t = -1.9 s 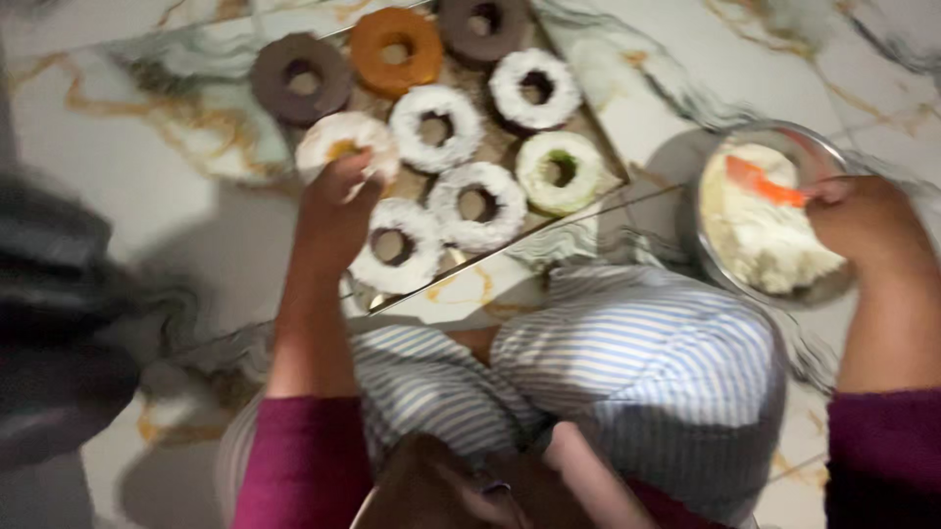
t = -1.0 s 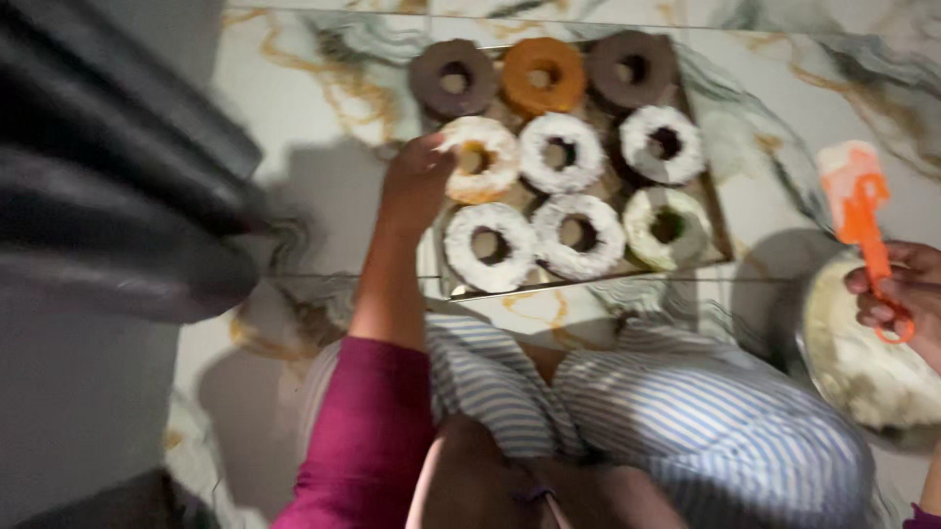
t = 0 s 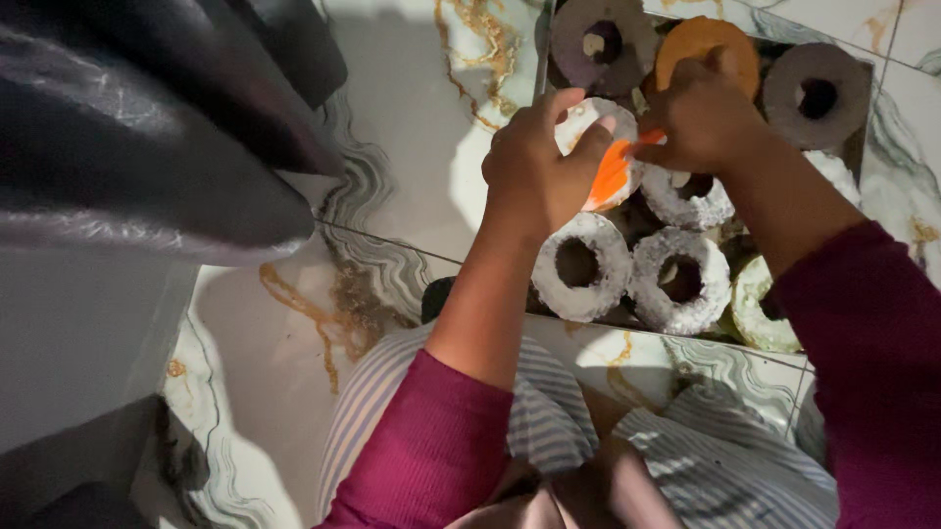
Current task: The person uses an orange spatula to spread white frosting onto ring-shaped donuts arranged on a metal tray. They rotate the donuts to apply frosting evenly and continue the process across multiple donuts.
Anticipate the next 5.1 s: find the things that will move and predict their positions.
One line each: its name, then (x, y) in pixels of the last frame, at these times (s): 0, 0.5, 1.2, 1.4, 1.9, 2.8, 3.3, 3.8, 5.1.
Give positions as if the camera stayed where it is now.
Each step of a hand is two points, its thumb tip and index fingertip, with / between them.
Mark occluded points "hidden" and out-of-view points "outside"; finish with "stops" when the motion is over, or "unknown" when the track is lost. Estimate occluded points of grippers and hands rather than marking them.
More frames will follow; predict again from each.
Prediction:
orange spatula: (623, 159) (631, 126) (622, 158) (625, 139) (655, 130) (658, 188) (623, 141) (660, 138) (650, 223)
right hand: (646, 157)/(655, 127) (632, 139)/(639, 113) (631, 154)/(625, 127) (640, 131)/(652, 111) (663, 134)/(670, 108) (669, 206)/(688, 208) (652, 161)/(661, 147) (675, 155)/(685, 137) (662, 269)/(649, 248)

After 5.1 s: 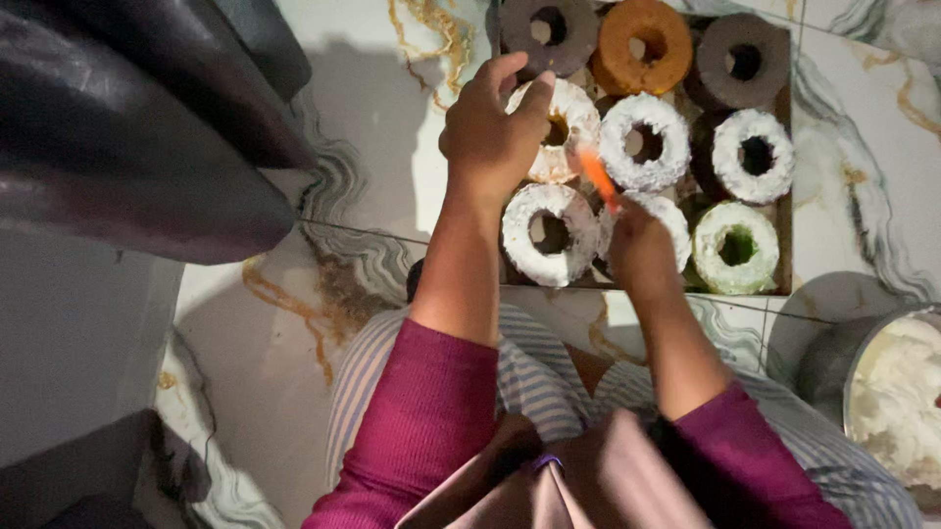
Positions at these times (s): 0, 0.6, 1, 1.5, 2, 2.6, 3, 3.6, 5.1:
orange spatula: (601, 182) (588, 146) (586, 118) (564, 108) (593, 182) (912, 230) (867, 397) (815, 424) (815, 424)
metal tray of donuts: (645, 147) (645, 147) (645, 147) (645, 147) (645, 147) (645, 147) (645, 147) (628, 162) (580, 96)
left hand: (550, 79)/(518, 54) (551, 83)/(521, 61) (550, 78)/(522, 56) (546, 77)/(515, 56) (544, 78)/(512, 55) (561, 122)/(535, 94) (613, 231)/(593, 197) (473, 190)/(438, 205) (453, 167)/(414, 182)
right hand: (620, 224)/(606, 207) (606, 192)/(601, 177) (601, 167)/(594, 148) (587, 141)/(579, 126) (621, 218)/(611, 196) (885, 320)/(888, 294) (873, 427)/(887, 431) (781, 264)/(794, 258) (712, 260)/(712, 256)

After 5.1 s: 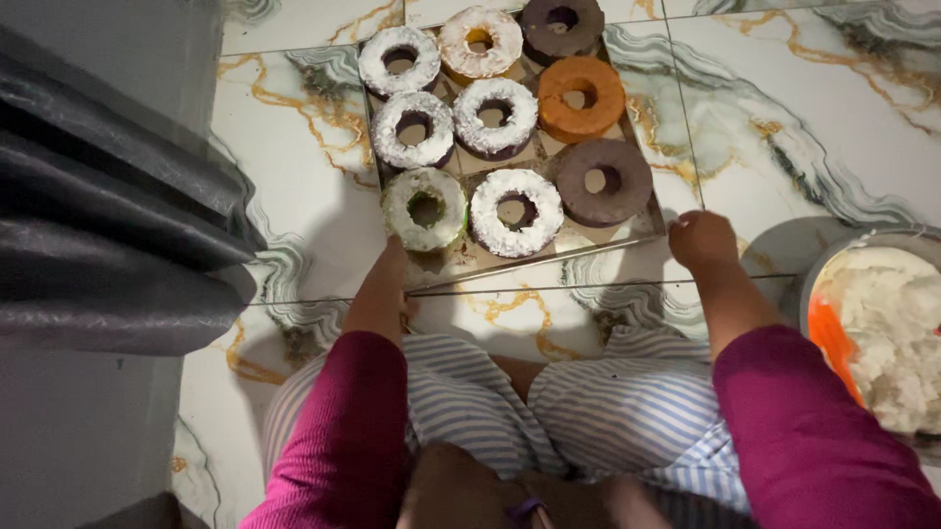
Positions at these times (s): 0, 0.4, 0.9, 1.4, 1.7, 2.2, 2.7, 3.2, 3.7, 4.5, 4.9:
orange spatula: (838, 350) (838, 350) (838, 350) (838, 350) (838, 350) (856, 352) (869, 322) (923, 296) (906, 282) (892, 322) (899, 239)
metal tray of donuts: (504, 135) (519, 127) (498, 125) (508, 121) (541, 118) (564, 147) stops
left hand: (404, 224)/(388, 247) (362, 198)/(359, 213) (381, 215)/(375, 237) (398, 208)/(412, 221) (377, 189)/(388, 209) (396, 171)/(407, 173) (407, 180)/(415, 196) (424, 201)/(429, 200) (413, 185)/(425, 190) (394, 185)/(396, 189) (412, 215)/(394, 183)
right hand: (670, 225)/(675, 223) (643, 249)/(653, 243) (618, 233)/(617, 201) (619, 232)/(604, 201) (617, 269)/(595, 239) (843, 290)/(850, 281) (912, 362)/(923, 363) (934, 340)/outside (928, 318)/(922, 312) outside/(930, 333) (939, 280)/(902, 260)

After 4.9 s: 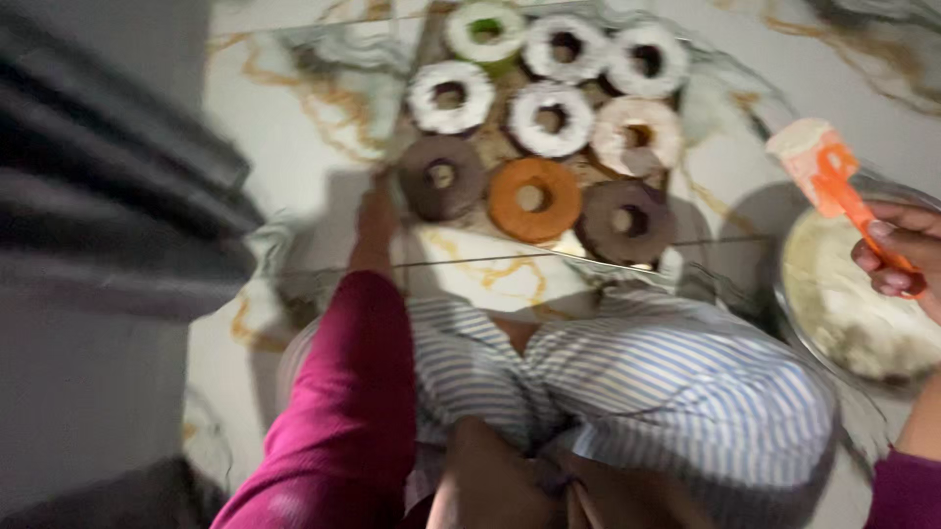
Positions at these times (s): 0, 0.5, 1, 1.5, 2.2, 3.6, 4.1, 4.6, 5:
orange spatula: (845, 198) (524, 161) (437, 144) (427, 144) (422, 136) (427, 132) (424, 140) (446, 137) (442, 137)
left hand: (403, 178)/(386, 147) (399, 142)/(374, 154) (363, 98)/(344, 111) (374, 94)/(358, 107) (399, 92)/(372, 94) (385, 86)/(363, 92) (376, 80)/(351, 89) (370, 75)/(347, 83) (370, 75)/(344, 82)
right hand: (875, 228)/(846, 213) (556, 187)/(546, 169) (486, 181)/(465, 158) (476, 173)/(469, 159) (471, 167)/(455, 148) (472, 155)/(467, 142) (476, 150)/(470, 140) (489, 142)/(491, 132) (482, 140)/(487, 132)

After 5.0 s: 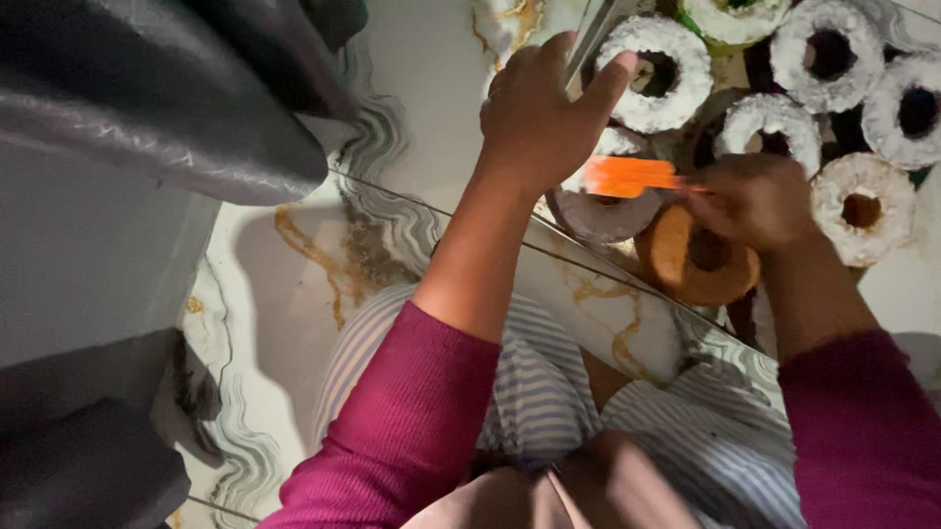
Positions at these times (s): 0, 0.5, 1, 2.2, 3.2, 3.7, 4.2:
orange spatula: (644, 178) (649, 167) (626, 171) (644, 176) (653, 175) (627, 161) (610, 181)
left hand: (638, 63)/(566, 24) (646, 52)/(575, 19) (633, 79)/(581, 91) (645, 53)/(579, 24) (643, 67)/(583, 46) stops
right hand: (672, 190)/(682, 181) (672, 187)/(686, 182) (661, 196)/(674, 189) (672, 217)/(680, 210) (653, 221)/(651, 201) (646, 212)/(647, 185) (635, 210)/(630, 190)

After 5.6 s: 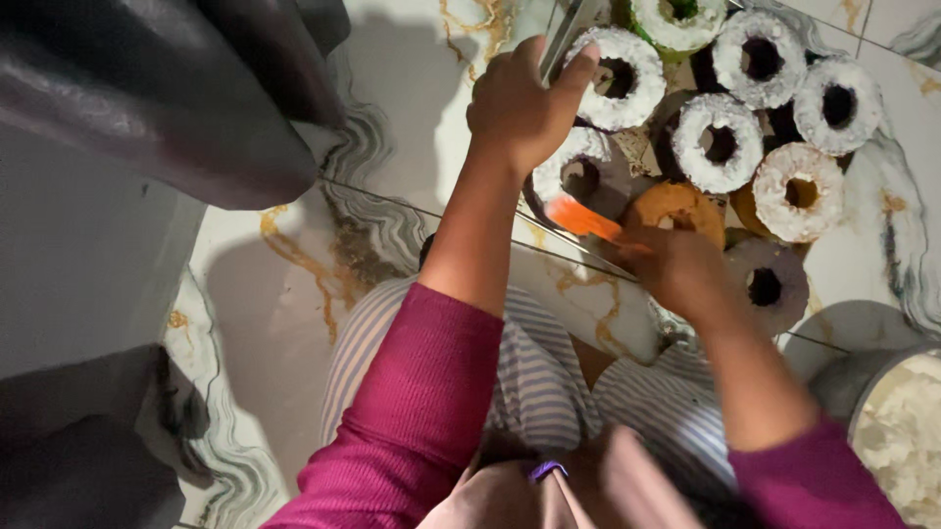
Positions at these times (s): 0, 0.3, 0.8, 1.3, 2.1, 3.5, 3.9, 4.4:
orange spatula: (594, 223) (590, 172) (576, 186) (605, 233) (915, 433) (625, 162) (618, 138) (624, 148)
left hand: (594, 52)/(534, 33) (596, 73)/(555, 75) (606, 67)/(545, 46) (601, 78)/(536, 55) (618, 194)/(598, 185) (559, 24)/(527, 14) (560, 15)/(528, 9) (565, 13)/(535, 6)
right hand: (621, 250)/(614, 235) (611, 214)/(612, 196) (607, 221)/(601, 208) (643, 264)/(637, 254) outside/(939, 460) (650, 208)/(651, 200) (655, 178)/(643, 156) (653, 190)/(642, 177)

